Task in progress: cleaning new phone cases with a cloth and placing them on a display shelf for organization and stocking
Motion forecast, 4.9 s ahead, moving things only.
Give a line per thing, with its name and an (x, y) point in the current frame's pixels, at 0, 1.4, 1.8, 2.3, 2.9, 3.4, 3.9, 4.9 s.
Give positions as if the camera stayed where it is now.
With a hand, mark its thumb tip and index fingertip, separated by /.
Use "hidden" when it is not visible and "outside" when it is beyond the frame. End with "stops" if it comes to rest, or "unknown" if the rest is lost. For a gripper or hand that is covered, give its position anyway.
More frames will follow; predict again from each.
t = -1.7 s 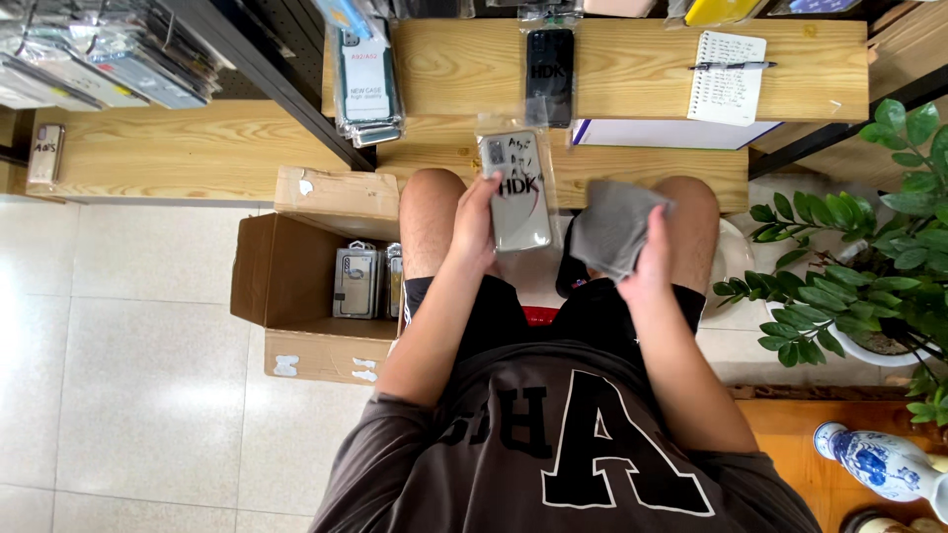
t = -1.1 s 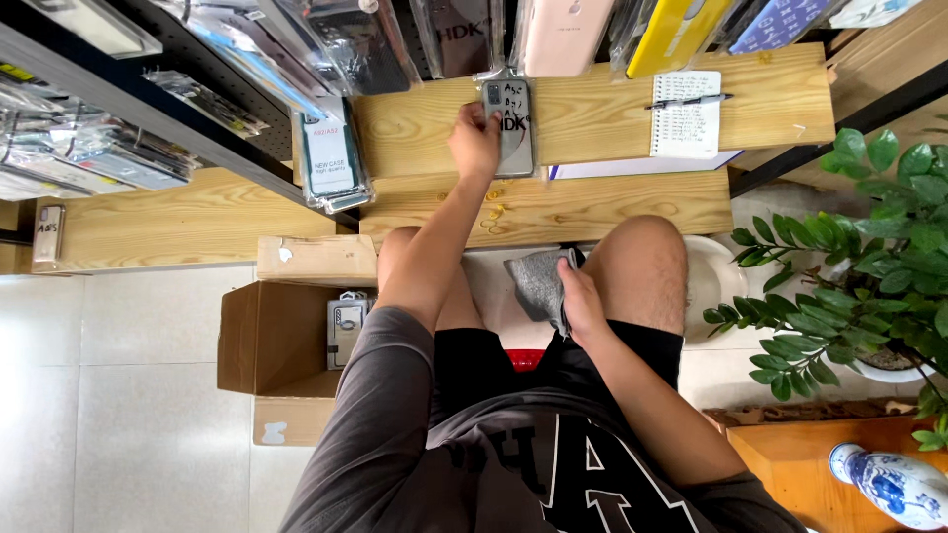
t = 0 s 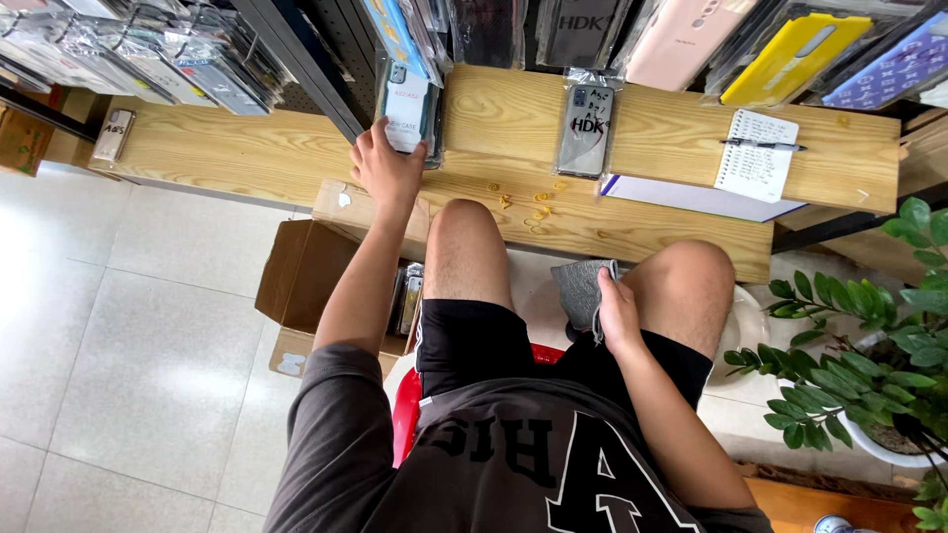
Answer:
green-edged phone case in plastic sleeve: (406, 107) (572, 228) (573, 233) (574, 310) (548, 234) (563, 303) (536, 231) (517, 238)
gray cleaning cloth: (582, 293) (584, 326) (593, 328) (620, 217) (557, 301) (591, 224) (552, 300) (557, 287)
left hand: (423, 149)/(385, 123) (548, 288)/(541, 214) (523, 247)/(558, 221) (563, 294)/(584, 262) (496, 268)/(525, 211) (525, 286)/(573, 244) (528, 269)/(512, 213) (507, 258)/(503, 223)
right hand: (599, 266)/(589, 283) (594, 275)/(591, 267) (610, 270)/(596, 269) (554, 305)/(561, 233) (526, 347)/(515, 308) (541, 286)/(548, 226) (523, 351)/(513, 308) (556, 298)/(552, 266)

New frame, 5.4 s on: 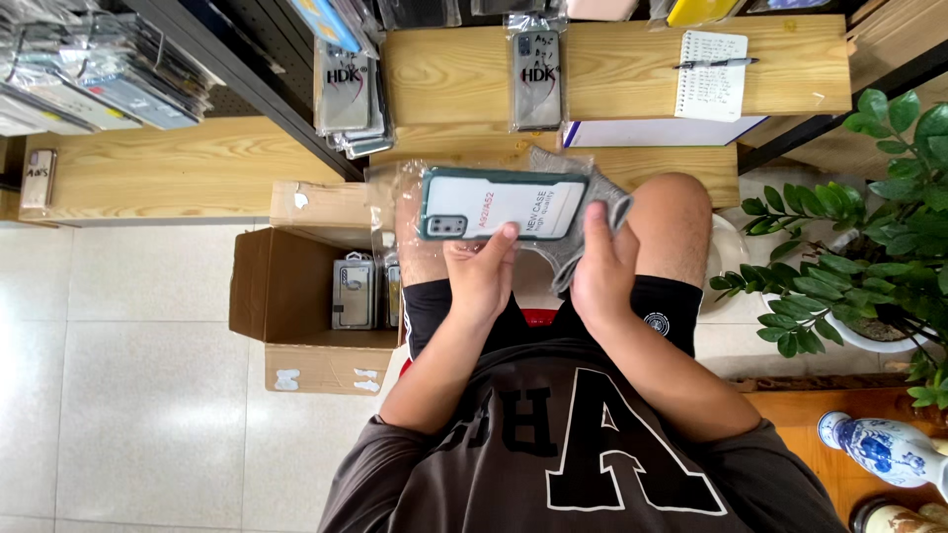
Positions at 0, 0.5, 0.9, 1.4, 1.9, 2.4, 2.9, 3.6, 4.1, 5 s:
green-edged phone case in plastic sleeve: (504, 206) (504, 203) (507, 203) (526, 234) (527, 259) (525, 252) (534, 249) (537, 257) (525, 246) (519, 222)
gray cleaning cloth: (585, 215) (587, 205) (541, 275) (588, 225) (542, 231) (556, 211) (578, 186) (550, 210) (580, 253) (531, 236)
left hand: (513, 233)/(490, 208) (520, 214)/(500, 194) (491, 218)/(477, 183) (536, 237)/(520, 178) (549, 270)/(557, 225) (527, 273)/(542, 283) (535, 256)/(536, 185) (544, 266)/(549, 212) (510, 217)/(449, 179) (461, 221)/(543, 203)
right hand: (588, 200)/(573, 194) (581, 185)/(573, 177) (554, 233)/(543, 233) (581, 267)/(578, 211) (529, 249)/(519, 203) (504, 253)/(492, 225) (583, 230)/(567, 180) (552, 205)/(533, 179) (609, 220)/(579, 213) (501, 312)/(470, 267)

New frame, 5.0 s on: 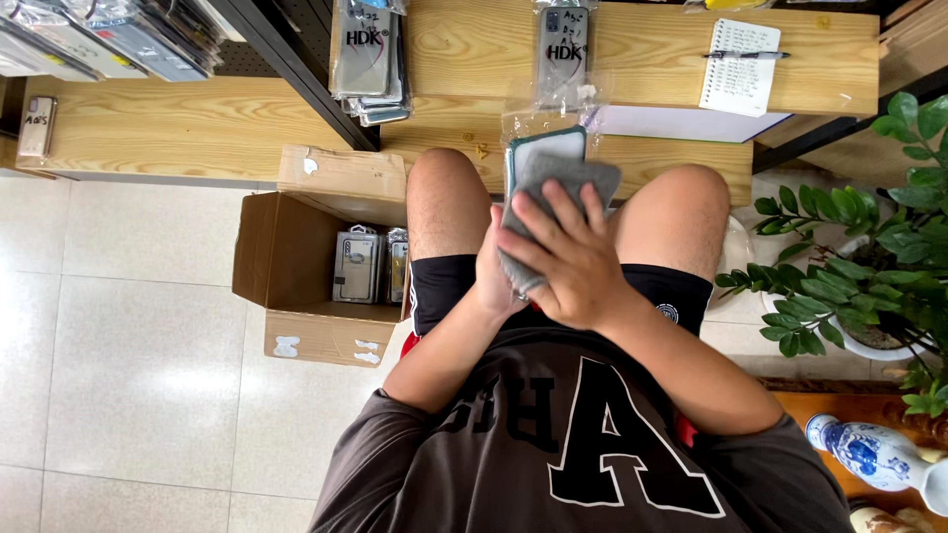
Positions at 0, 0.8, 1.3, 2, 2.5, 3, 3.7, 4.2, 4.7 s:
green-edged phone case in plastic sleeve: (544, 192) (506, 187) (540, 222) (551, 235) (573, 238) (525, 242) (559, 263) (557, 206) (550, 243)
gray cleaning cloth: (555, 207) (562, 243) (570, 194) (597, 187) (604, 186) (555, 212) (581, 194) (629, 161) (610, 176)
left hand: (483, 187)/(569, 175) (465, 175)/(521, 146) (515, 235)/(548, 191) (567, 227)/(561, 169) (574, 258)/(581, 193) (492, 191)/(529, 147) (554, 241)/(575, 199) (559, 224)/(555, 163) (505, 211)/(496, 149)
right hand: (519, 283)/(489, 235) (559, 317)/(547, 249) (521, 264)/(508, 206) (592, 245)/(592, 175) (614, 176)/(587, 138) (551, 299)/(525, 244) (571, 197)/(561, 144) (635, 219)/(631, 141) (620, 165)/(606, 123)

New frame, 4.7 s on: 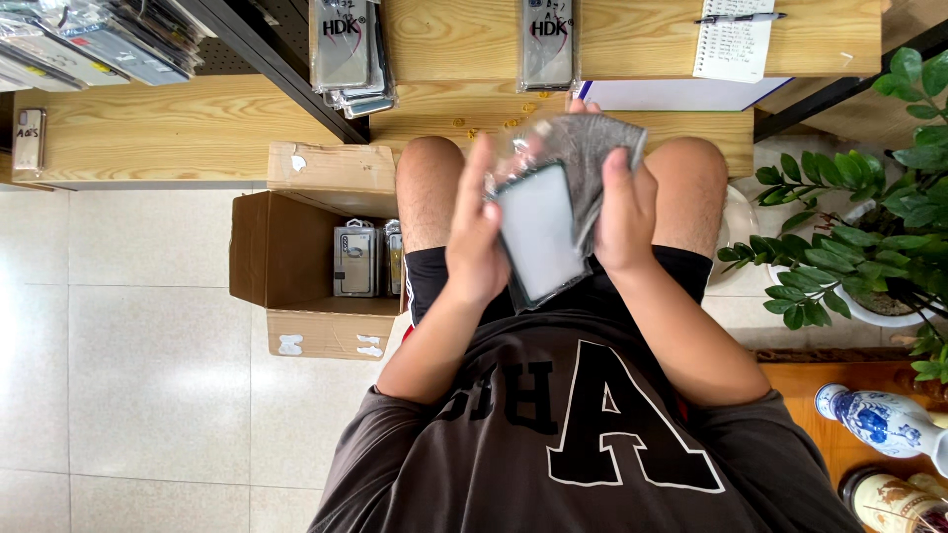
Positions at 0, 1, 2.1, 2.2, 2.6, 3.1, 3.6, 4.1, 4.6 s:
green-edged phone case in plastic sleeve: (539, 234) (555, 237) (513, 199) (529, 194) (560, 254) (522, 195) (514, 208) (525, 232) (505, 202)
gray cleaning cloth: (595, 163) (580, 147) (562, 193) (531, 224) (558, 158) (587, 205) (579, 227) (556, 164) (517, 260)
left hand: (490, 205)/(478, 140) (525, 219)/(540, 158) (463, 170)/(490, 119) (473, 183)/(507, 136) (566, 248)/(559, 179) (521, 204)/(499, 154) (502, 202)/(567, 139) (480, 191)/(561, 181) (462, 164)/(530, 129)
right hand: (605, 151)/(589, 107) (608, 151)/(608, 99) (533, 290)/(517, 232) (498, 306)/(476, 262) (553, 188)/(538, 133) (623, 165)/(595, 166) (618, 206)/(572, 189) (530, 276)/(502, 194) (481, 320)/(456, 284)

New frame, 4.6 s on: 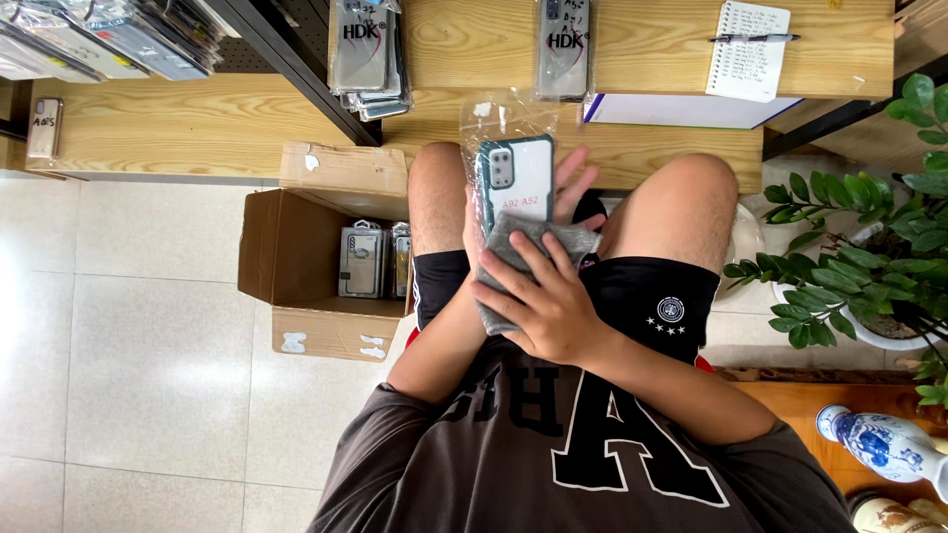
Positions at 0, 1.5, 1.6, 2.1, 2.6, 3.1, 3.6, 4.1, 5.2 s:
green-edged phone case in plastic sleeve: (518, 207) (506, 190) (509, 186) (554, 79) (569, 52) (566, 38) stops
gray cleaning cloth: (530, 264) (643, 62) stops
left hand: (477, 168)/(545, 136) (472, 152)/(524, 148) (473, 142)/(530, 139) (565, 60)/(561, 50) (593, 89)/(542, 4) (580, 90)/(557, 7) (591, 150)/(629, 121) (576, 228)/(588, 208) (598, 163)/(601, 145)
right hand: (491, 323)/(467, 286) (649, 80)/(650, 94) (649, 88)/(644, 107) (580, 98)/(588, 78) (597, 74)/(598, 66) (596, 64)/(605, 39) (594, 148)/(555, 93) (571, 188)/(532, 140) (607, 133)/(557, 111)

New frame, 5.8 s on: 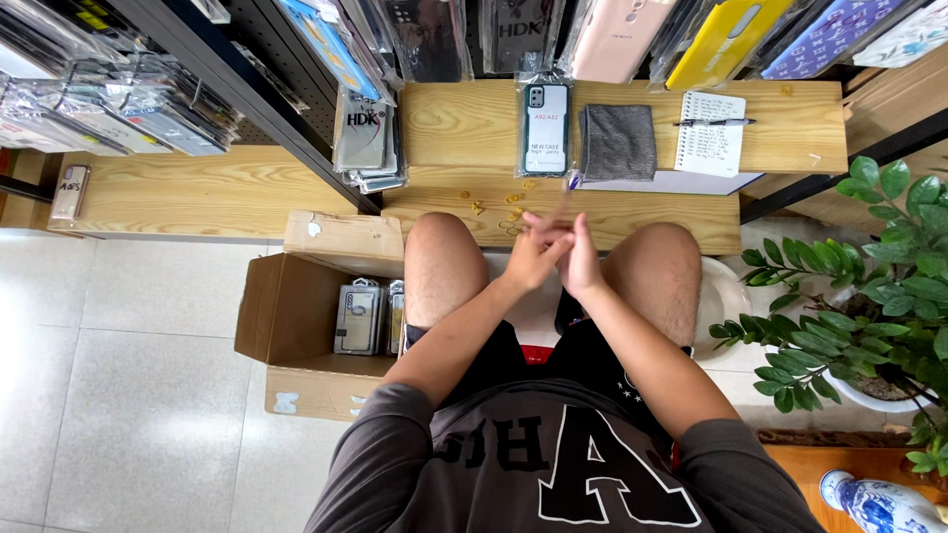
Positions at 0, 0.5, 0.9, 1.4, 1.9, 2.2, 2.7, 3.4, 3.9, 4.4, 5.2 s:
gray cleaning cloth: (618, 142) (618, 142) (618, 142) (618, 142) (618, 142) (618, 142) (618, 142) (618, 142) (618, 142) (618, 142) (615, 231)
clear HDK phone case in plastic sleeve: (361, 127) (361, 127) (361, 127) (361, 127) (361, 127) (361, 127) (356, 125) (367, 144) (486, 166) (519, 193) (529, 209)
left hand: (572, 237)/(566, 216) (585, 281)/(604, 243) (593, 289)/(600, 229) (577, 237)/(589, 251) (549, 225)/(559, 231) (558, 233)/(565, 218) (380, 152)/(339, 140) (385, 172)/(352, 160) (495, 215)/(460, 184) (513, 233)/(504, 217) (520, 253)/(517, 204)
right hand: (589, 208)/(543, 197) (574, 270)/(593, 226) (571, 236)/(565, 212) (548, 227)/(539, 219) (529, 270)/(517, 223) (544, 254)/(518, 220) (571, 221)/(560, 220) (545, 239)/(540, 237) (549, 234)/(545, 231) (626, 170)/(630, 186) (636, 218)/(653, 208)

